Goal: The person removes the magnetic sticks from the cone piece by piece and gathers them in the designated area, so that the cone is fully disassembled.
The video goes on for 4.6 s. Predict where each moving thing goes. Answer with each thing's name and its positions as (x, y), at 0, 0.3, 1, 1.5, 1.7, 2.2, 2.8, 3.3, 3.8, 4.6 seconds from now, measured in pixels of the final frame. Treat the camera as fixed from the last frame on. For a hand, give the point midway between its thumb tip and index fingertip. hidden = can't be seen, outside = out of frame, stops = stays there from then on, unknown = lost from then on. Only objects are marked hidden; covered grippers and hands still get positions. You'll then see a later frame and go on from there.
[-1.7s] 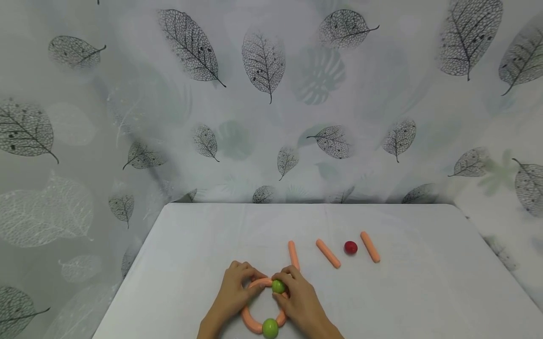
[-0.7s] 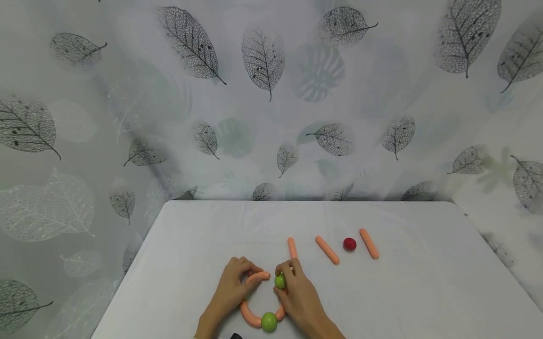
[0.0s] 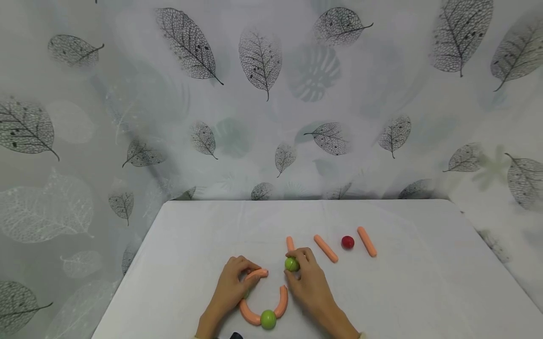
green magnetic ball: (292, 264) (302, 252) stops
green magnetic ball: (268, 319) (268, 319) (268, 319) (268, 319) (268, 319) (268, 319) (268, 319) (265, 320) (265, 319) (255, 308)
green magnetic ball: hidden hidden (241, 287) (241, 287) (241, 287) (241, 287) (241, 287) (240, 287) (240, 285) (229, 280)
curved peach magnetic stick: (256, 274) (256, 272) (255, 272) (255, 272) (255, 272) (255, 272) (255, 270) (254, 271) (255, 271) (243, 266)
curved peach magnetic stick: (248, 314) (248, 314) (248, 314) (247, 312) (246, 310) (245, 310) (246, 312) (247, 315) (247, 314) (239, 306)
curved peach magnetic stick: (283, 301) (283, 301) (283, 301) (283, 301) (283, 301) (283, 301) (274, 309) (274, 313) (274, 313) (277, 296)
left hand: (265, 273) (265, 271) (263, 286) (260, 315) (258, 317) (257, 317) (258, 316) (260, 321) (261, 321) (251, 313)
right hand: (289, 265) (301, 254) (304, 250) (304, 249) (302, 248) (281, 288) (273, 314) (272, 317) (271, 319) (275, 316)

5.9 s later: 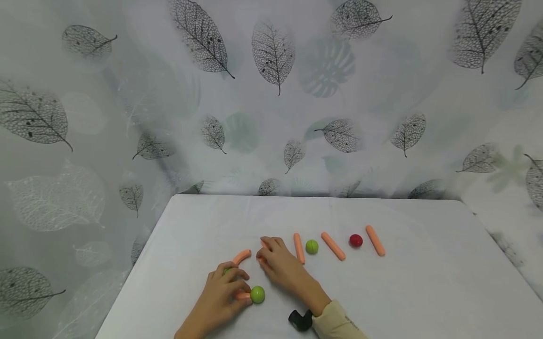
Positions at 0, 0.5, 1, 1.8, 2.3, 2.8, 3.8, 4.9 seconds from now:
green magnetic ball: (257, 295) (257, 295) (256, 292) (258, 291) (259, 290) (265, 276) (278, 248) (278, 248)
left hand: (254, 300) (252, 301) (246, 300) (247, 299) (247, 297) (247, 295) (233, 275) (228, 275)
right hand: (261, 261) (261, 270) (254, 291) (253, 297) (253, 295) (260, 280) (277, 249) (278, 246)

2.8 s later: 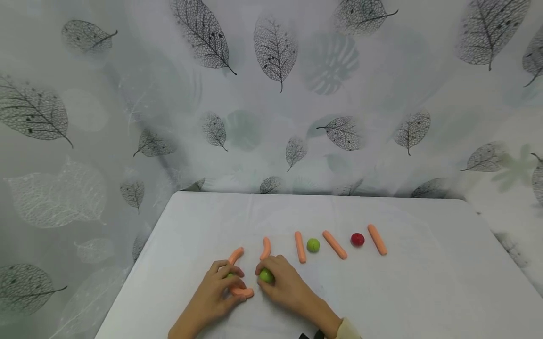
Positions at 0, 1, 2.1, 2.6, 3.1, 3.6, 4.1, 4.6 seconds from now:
green magnetic ball: (266, 275) (279, 246) (279, 247) (282, 251) stops
green magnetic ball: (230, 275) (226, 274) (223, 272) (226, 284) (232, 288) (231, 282) (224, 277) (232, 271)
curved peach magnetic stick: (235, 255) (234, 254) (234, 254) (231, 262) (232, 265) (231, 261) (231, 257) (222, 254)
curved peach magnetic stick: (241, 293) (240, 292) (232, 293) (243, 298) (249, 298) stops
left hand: (248, 294) (234, 273) (229, 273) (234, 284) (240, 289) (238, 284) (231, 278) (229, 272)
right hand: (261, 278) (278, 247) (279, 244) (261, 266) (249, 295) (245, 301) stops

